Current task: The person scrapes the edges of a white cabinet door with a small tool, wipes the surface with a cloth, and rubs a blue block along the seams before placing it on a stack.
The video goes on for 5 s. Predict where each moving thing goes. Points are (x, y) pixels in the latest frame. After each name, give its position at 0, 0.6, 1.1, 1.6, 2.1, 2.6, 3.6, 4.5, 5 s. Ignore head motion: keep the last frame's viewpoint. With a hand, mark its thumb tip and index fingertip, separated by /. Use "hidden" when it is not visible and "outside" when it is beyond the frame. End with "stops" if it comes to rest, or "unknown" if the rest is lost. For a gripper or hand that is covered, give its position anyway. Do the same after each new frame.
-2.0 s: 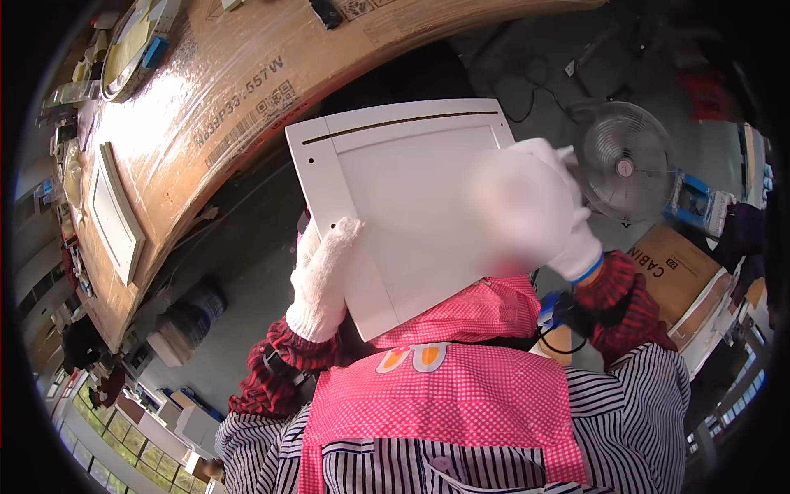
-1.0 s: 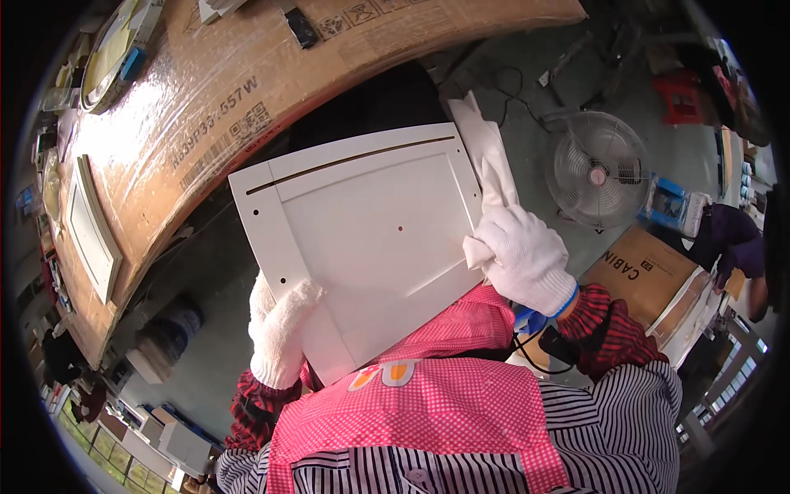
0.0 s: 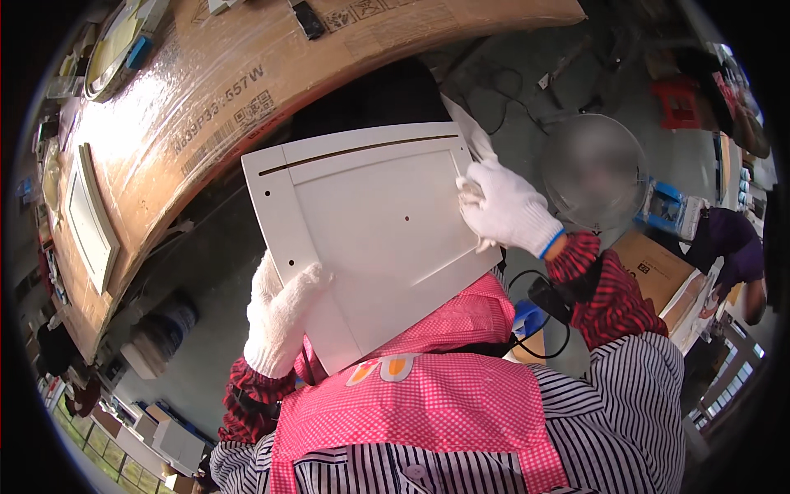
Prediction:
white cabinet door: (374, 230) (374, 230) (360, 235) (367, 211) (351, 230) (354, 221) (379, 261) (357, 238) (348, 235)
off-white wiping cloth: (474, 148) (495, 169) (417, 163) (326, 277) (437, 113) (418, 85) (327, 97) (512, 213) (493, 203)
left hand: (314, 266)/(312, 236) (317, 271)/(315, 243) (309, 278)/(305, 253) (303, 272)/(302, 253) (319, 266)/(307, 224) (285, 257)/(285, 226) (304, 296)/(292, 247) (260, 330)/(288, 308) (268, 300)/(286, 304)
right hand: (464, 190)/(468, 176) (482, 232)/(488, 224) (421, 302)/(417, 283) (357, 339)/(351, 321) (361, 166)/(365, 146) (418, 147)/(417, 131) (235, 203)/(207, 134) (517, 225)/(527, 209) (488, 223)/(496, 206)

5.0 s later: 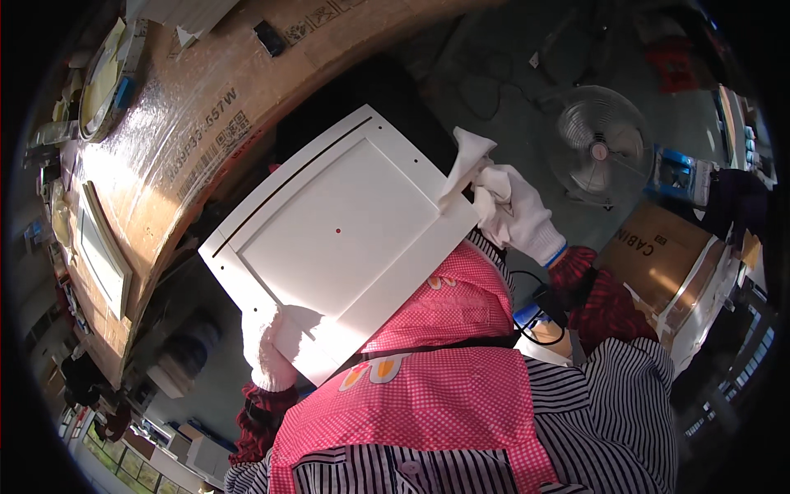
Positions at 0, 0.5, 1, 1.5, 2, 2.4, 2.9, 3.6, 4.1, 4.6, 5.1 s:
white cabinet door: (338, 237) (334, 234) (264, 242) (173, 194) (163, 159) stops
off-white wiping cloth: (484, 188) (518, 144) (324, 26) outside stops
blue block: (122, 93) (122, 93) (122, 93) (119, 92) (115, 44) (117, 17) (130, 17) (124, 25) (130, 13) (121, 28) (134, 13)
left hand: (271, 307)/(290, 310) (256, 303)/(282, 302) (216, 337)/(217, 307) (157, 273)/(165, 258) (144, 216)/(126, 213) (141, 218)/(132, 213) stops
right hand: (480, 209)/(487, 191) (528, 149)/(531, 133) outside (128, 87)/(125, 78) (116, 30)/(123, 33) (112, 26)/(128, 6) (125, 26)/(138, 9) (122, 35)/(133, 14) (121, 20)/(142, 1) (114, 23)/(132, 12) (124, 10)/outside

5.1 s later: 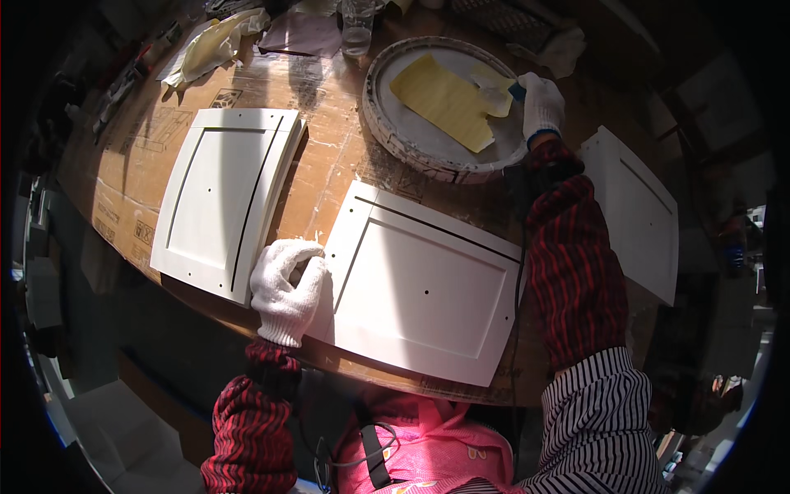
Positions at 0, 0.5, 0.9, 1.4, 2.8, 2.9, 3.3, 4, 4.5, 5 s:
white cabinet door: (422, 288) (423, 288) (417, 288) (401, 333) hidden hidden hidden hidden hidden hidden
blue block: (517, 90) (530, 111) (559, 258) (526, 358) (483, 396) (483, 395) (489, 392) (488, 394) (478, 401) (479, 399)
left hand: (316, 261)/(315, 253) (337, 264)/(317, 239) (336, 267)/(320, 228) (327, 278)/(327, 242) unknown
right hand: (524, 73)/(527, 83) (542, 98)/(531, 104) (580, 248)/(544, 247) (517, 369)/(536, 345) (478, 409)/(483, 385) (478, 408)/(484, 385) (483, 404)/(489, 380) (483, 409)/(489, 383) (477, 410)/(477, 389) (482, 407)/(476, 388)

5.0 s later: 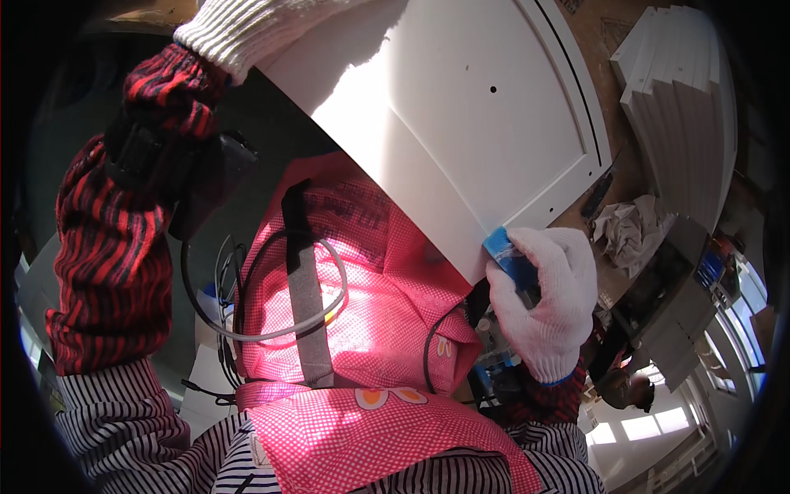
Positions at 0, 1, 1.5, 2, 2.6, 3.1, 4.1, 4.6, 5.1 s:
white cabinet door: hidden hidden hidden (469, 95) (467, 83) (107, 60) (382, 163) (378, 172) hidden
blue block: (509, 256) (516, 256) (511, 260) (568, 255) (561, 302) (568, 309) (551, 297) (545, 280) (589, 294)
right hand: (502, 270)/(516, 235) (494, 268)/(525, 235) (500, 277)/(517, 243) (559, 264)/(582, 229) (585, 296)/(562, 263) (590, 311)/(565, 276) (576, 300)/(549, 267) (575, 283)/(547, 255) (599, 297)/(590, 260)

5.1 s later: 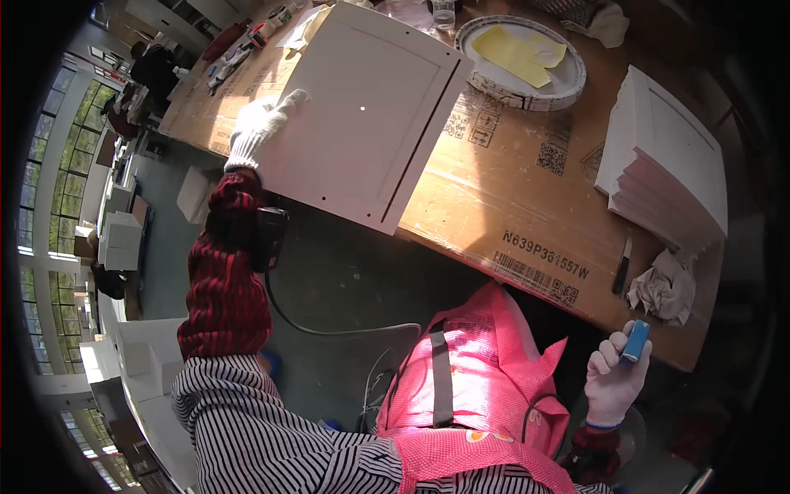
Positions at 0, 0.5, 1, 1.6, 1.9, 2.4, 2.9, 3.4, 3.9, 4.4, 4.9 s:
white cabinet door: (363, 114) (329, 108) (335, 103) stops
white cabinet door: (679, 136) (679, 136) (679, 136) (679, 136) (679, 136) (669, 158) (505, 281) (497, 299) stops
blue block: (636, 341) (638, 349) (564, 131) (562, 85) (562, 85) (562, 85) (562, 85) hidden hidden hidden hidden
small black-handled scraper knife: (622, 268) (622, 268) (622, 268) (622, 268) (631, 244) (606, 265) (592, 310) (547, 312) (497, 358) (478, 368) (496, 359)
left hand: (299, 95)/(288, 115) (279, 98)/(269, 102) (490, 201)/(484, 187) (481, 194)/(476, 190) (609, 130)/(587, 123) (609, 128)/(603, 134) (427, 336)/(424, 312) (438, 360)/(437, 345) (443, 357)/(441, 343) (425, 355)/(431, 341) (434, 356)/(434, 341)
right hand: (649, 342)/(630, 317) (649, 352)/(637, 330) (567, 134)/(570, 134) (530, 136)/(551, 128) (601, 254)/(623, 238) (607, 272)/(613, 271) (601, 325)/(606, 320) (552, 334)/(553, 316) (515, 375)/(509, 358) (499, 383)/(495, 371) (511, 380)/(508, 364)

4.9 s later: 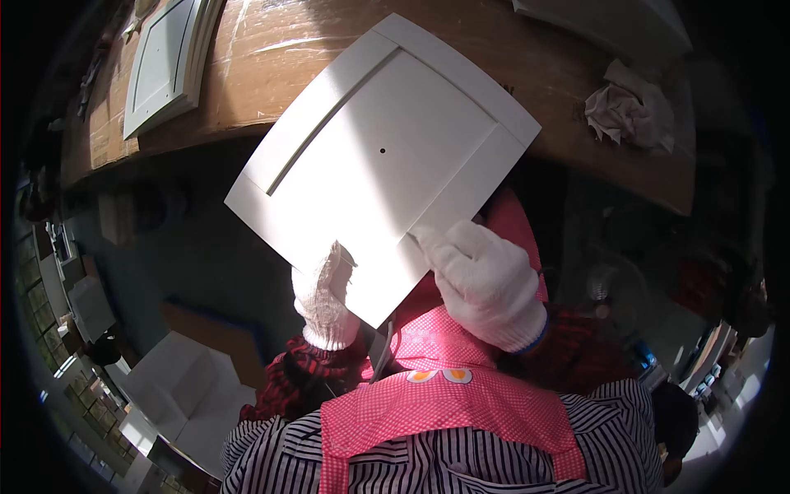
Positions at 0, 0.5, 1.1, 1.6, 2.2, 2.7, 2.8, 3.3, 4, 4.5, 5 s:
white cabinet door: (383, 158) (375, 166) (359, 127) (377, 85) (388, 86) (381, 86) (388, 87) (378, 87) (379, 81) stops
small black-handled scraper knife: (413, 238) (429, 245) (485, 150) (489, 81) (475, 104) (438, 179) (445, 175) (486, 156) (444, 171) (439, 186) (454, 156)
left hand: (339, 261)/(334, 243) (304, 256)/(324, 268) (223, 159)/(222, 147) (264, 82)/(252, 53) (299, 59)/(287, 32) (287, 55)/(281, 32) (297, 52)/(292, 31) (413, 180)/(436, 203) (390, 147)/(434, 162) (395, 146)/(440, 166) (395, 144)/(445, 171)
right hand: (439, 261)/(422, 241) (449, 261)/(431, 242) (504, 174)/(485, 151) (498, 105)/(486, 83) (497, 126)/(474, 104) (468, 207)/(447, 187) (453, 284)/(439, 272) (498, 175)/(487, 152) (468, 209)/(450, 170) (460, 219)/(445, 189) (480, 192)/(459, 155)

